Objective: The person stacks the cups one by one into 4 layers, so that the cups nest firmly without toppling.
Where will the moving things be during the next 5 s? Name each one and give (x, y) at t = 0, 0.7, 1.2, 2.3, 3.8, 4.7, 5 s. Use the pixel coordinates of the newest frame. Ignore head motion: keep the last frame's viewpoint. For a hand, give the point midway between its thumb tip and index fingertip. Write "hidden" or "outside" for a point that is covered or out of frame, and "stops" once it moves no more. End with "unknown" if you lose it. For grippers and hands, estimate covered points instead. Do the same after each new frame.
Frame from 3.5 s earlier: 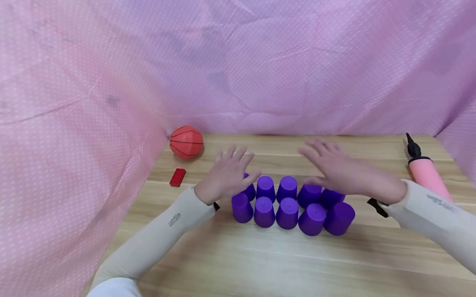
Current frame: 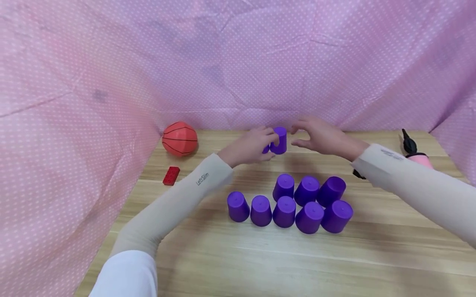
purple plastic cup: (284, 186) (285, 188) (285, 189) (268, 174) (242, 142) stops
purple plastic cup: (306, 190) (306, 191) (306, 192) (306, 184) (296, 142) stops
left hand: (275, 151) (287, 184) (286, 188) (265, 170) (240, 136) (235, 147) (230, 169)
right hand: (292, 139) (314, 189) (313, 194) (315, 182) (301, 136) (309, 141) (325, 159)

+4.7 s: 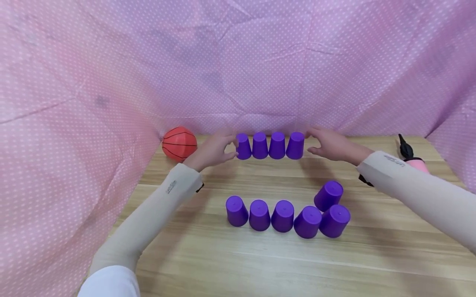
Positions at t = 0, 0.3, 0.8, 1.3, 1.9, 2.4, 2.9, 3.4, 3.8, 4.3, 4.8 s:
purple plastic cup: (329, 196) (329, 196) (329, 196) (328, 196) (327, 196) (326, 194) (320, 163) (305, 130) (292, 127) (287, 126) (288, 125)
purple plastic cup: (237, 210) (237, 210) (237, 210) (237, 211) (236, 211) (235, 207) (236, 172) (246, 129) (250, 127) stops
left hand: (235, 151) (230, 172) (231, 199) (230, 210) (230, 212) (228, 207) (231, 170) (243, 126) (249, 119) stops
right hand: (307, 145) (323, 162) (336, 190) (337, 197) (336, 197) (334, 192) (329, 161) (309, 125) (293, 120) (288, 118) (294, 117)

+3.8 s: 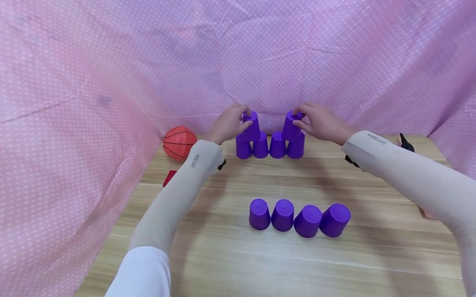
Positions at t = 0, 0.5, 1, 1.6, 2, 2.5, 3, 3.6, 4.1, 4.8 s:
purple plastic cup: (260, 214) (260, 214) (260, 214) (260, 214) (260, 214) (261, 215) (261, 215) (258, 205) (251, 158) (251, 101)
purple plastic cup: (283, 214) (283, 214) (283, 214) (283, 214) (283, 215) (283, 215) (283, 215) (282, 203) (282, 155) (270, 124)
left hand: (249, 119) (250, 118) (247, 118) (251, 165) (258, 210) (257, 216) (258, 215) (253, 204) (245, 157) (245, 95)
right hand: (294, 119) (288, 118) (295, 116) (297, 168) (290, 210) (290, 216) (287, 216) (287, 202) (290, 153) (272, 117)

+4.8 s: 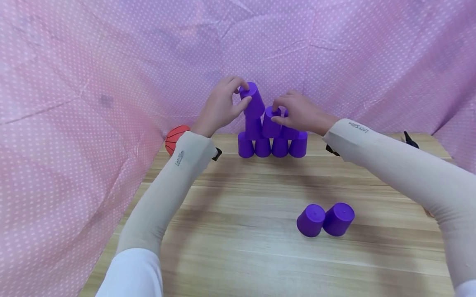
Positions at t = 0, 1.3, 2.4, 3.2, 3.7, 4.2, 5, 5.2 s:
purple plastic cup: (252, 100) (258, 98) (263, 99) stops
left hand: (247, 93) (255, 88) (260, 87) (304, 199) (314, 223) stops
right hand: (273, 116) (271, 115) (280, 114) (334, 196) (353, 223) (348, 223) stops

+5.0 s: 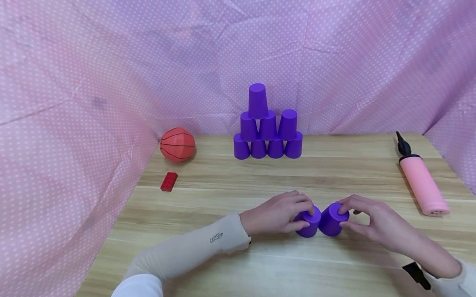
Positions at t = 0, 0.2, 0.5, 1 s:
purple plastic cup: (309, 222) (309, 222) (308, 221) (290, 180)
purple plastic cup: (333, 219) (333, 219) (332, 219) (322, 198)
left hand: (311, 223) (310, 223) (309, 223) (288, 181)
right hand: (342, 223) (341, 223) (340, 223) (333, 201)

